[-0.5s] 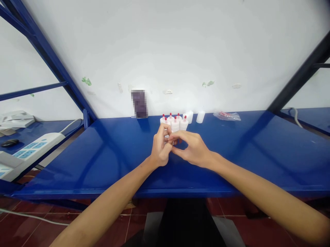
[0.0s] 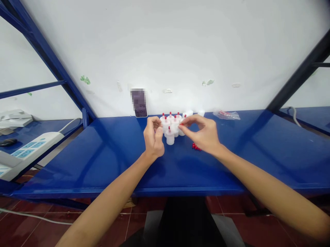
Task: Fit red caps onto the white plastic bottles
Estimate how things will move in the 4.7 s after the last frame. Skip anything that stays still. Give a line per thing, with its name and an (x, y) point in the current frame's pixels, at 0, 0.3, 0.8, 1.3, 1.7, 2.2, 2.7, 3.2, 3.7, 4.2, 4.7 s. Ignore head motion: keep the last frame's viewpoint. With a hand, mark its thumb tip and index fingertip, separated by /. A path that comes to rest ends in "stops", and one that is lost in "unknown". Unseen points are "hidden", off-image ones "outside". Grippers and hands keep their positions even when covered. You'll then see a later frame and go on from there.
white plastic nozzle bottle: (201, 113) (201, 113) (200, 115) (200, 116) (197, 125) (188, 135) (189, 143) (189, 152) (187, 149) (180, 147) (179, 149)
small red cap: hidden hidden hidden hidden hidden hidden hidden hidden hidden (186, 141) (188, 134)
left hand: (160, 127)/(160, 124) (154, 123)/(157, 131) (167, 129)/(164, 123) (169, 130)/(167, 126) (176, 137)/(174, 138) (179, 140)/(176, 144) (187, 146)/(186, 138) (188, 146)/(185, 147) (191, 144)/(195, 148) (184, 139)/(184, 152) (183, 143)/(180, 152)
right hand: (181, 126)/(182, 125) (171, 124)/(169, 125) (188, 111)/(184, 112) (200, 115)/(199, 108) (194, 123)/(195, 114) (184, 136)/(186, 126) (199, 131)/(206, 135) (202, 151)/(195, 143) (203, 144)/(199, 145) (187, 145)/(186, 144) (185, 148)/(180, 142)

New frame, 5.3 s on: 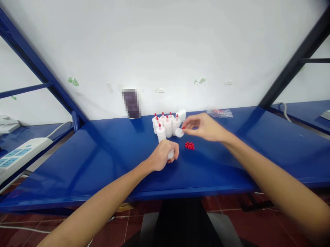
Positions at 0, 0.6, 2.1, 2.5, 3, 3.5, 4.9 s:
small red cap: (184, 128) hidden hidden hidden (173, 132) hidden (171, 131)
left hand: (176, 145)/(175, 160) (182, 146)/(173, 148) (172, 152)/(170, 153) (171, 139)/(176, 136) (175, 158)/(179, 155) (171, 141)/(175, 144) (177, 161)/(183, 160)
right hand: (182, 132)/(183, 130) (180, 134)/(176, 132) (170, 153)/(163, 148) (171, 145)/(170, 142) (174, 134)/(171, 134) (170, 147)/(166, 140) (179, 128)/(175, 128)

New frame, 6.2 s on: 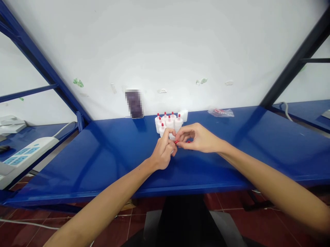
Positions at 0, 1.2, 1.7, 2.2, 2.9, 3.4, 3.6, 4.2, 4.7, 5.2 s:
white plastic nozzle bottle: (172, 139) (167, 136) (172, 135) (172, 129) (172, 129) (172, 135) (172, 134) (171, 133) (172, 129) (172, 129)
left hand: (175, 142)/(175, 139) (170, 141)/(173, 135) (183, 153)/(187, 159) (175, 137)/(178, 143) (175, 140)/(174, 140) (170, 136)/(176, 130) (186, 152)/(183, 157) (189, 154)/(182, 163) (186, 155)/(181, 161) (187, 153)/(174, 161)
right hand: (178, 146)/(175, 143) (183, 125)/(180, 124) (178, 126)/(170, 126) (178, 138)/(175, 134) (175, 143)/(167, 138) (178, 132)/(179, 129) (182, 112)/(183, 111) (173, 122)/(170, 121) (194, 128)/(193, 127) (186, 117)/(182, 108)

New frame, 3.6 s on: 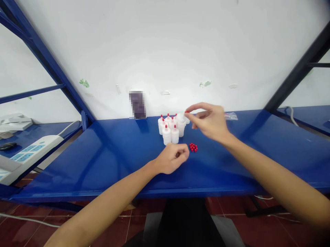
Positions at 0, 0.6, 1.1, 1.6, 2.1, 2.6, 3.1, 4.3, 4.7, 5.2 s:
white plastic nozzle bottle: (187, 117) (187, 117) (187, 117) (187, 116) (191, 129) (184, 146) (187, 151) (178, 145) (175, 146) (178, 152)
left hand: (189, 154)/(185, 159) (191, 157)/(184, 165) (188, 157)/(183, 163) (189, 155)/(176, 163) (180, 142)/(181, 139) (186, 147)/(181, 143) (187, 147)/(190, 147) (180, 139)/(178, 154) (181, 144)/(178, 156) (180, 142)/(180, 160)
right hand: (185, 114)/(186, 114) (176, 124)/(173, 123) (197, 131)/(195, 129) (188, 119)/(184, 110) (191, 132)/(188, 123) (200, 141)/(194, 136) (196, 148)/(191, 148) (182, 146)/(179, 146) (182, 151)/(176, 149) (188, 130)/(188, 129)

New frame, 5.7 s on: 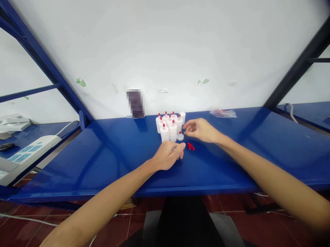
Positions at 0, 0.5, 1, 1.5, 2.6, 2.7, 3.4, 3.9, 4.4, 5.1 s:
left hand: (185, 143)/(181, 160) (178, 141)/(176, 153) (176, 145)/(173, 154) (171, 135)/(175, 147) (176, 139)/(175, 141) (176, 141)/(176, 141) (174, 144)/(173, 141) (174, 145)/(178, 144) (175, 134)/(178, 143) (174, 146)/(175, 139)
right hand: (186, 134)/(184, 131) (178, 149)/(178, 145) (178, 148)/(176, 146) (180, 140)/(181, 137) (176, 148)/(177, 145) (175, 148)/(177, 145) (172, 147)/(170, 144) (186, 124)/(184, 123) (180, 134)/(178, 131) (172, 146)/(172, 146)

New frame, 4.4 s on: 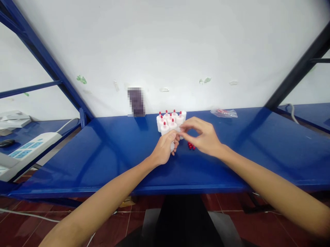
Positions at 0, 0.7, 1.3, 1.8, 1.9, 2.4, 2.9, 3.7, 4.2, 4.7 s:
white plastic nozzle bottle: (173, 145) (172, 137) (172, 135) (180, 131) stops
white plastic nozzle bottle: (184, 115) (184, 115) (184, 115) (184, 115) (184, 115) (184, 115) (182, 116) (199, 128) stops
small red cap: hidden hidden hidden hidden hidden hidden hidden hidden (191, 144) (186, 137)
left hand: (175, 132)/(179, 141) (175, 144)/(175, 138) (177, 146)/(176, 134) (180, 142)/(179, 148) (182, 148)/(181, 155) (183, 151)/(184, 157) (184, 153)/(183, 158) (178, 152)/(186, 153) (189, 154)/(191, 149) (182, 136)/(185, 140)
right hand: (181, 133)/(179, 129) (172, 145)/(173, 144) (174, 150)/(174, 150) (192, 116)/(190, 114) (186, 120)/(184, 118) (190, 118)/(187, 116) (184, 121)/(181, 108) (202, 139)/(204, 139) (195, 147)/(196, 148) (189, 140)/(186, 137)

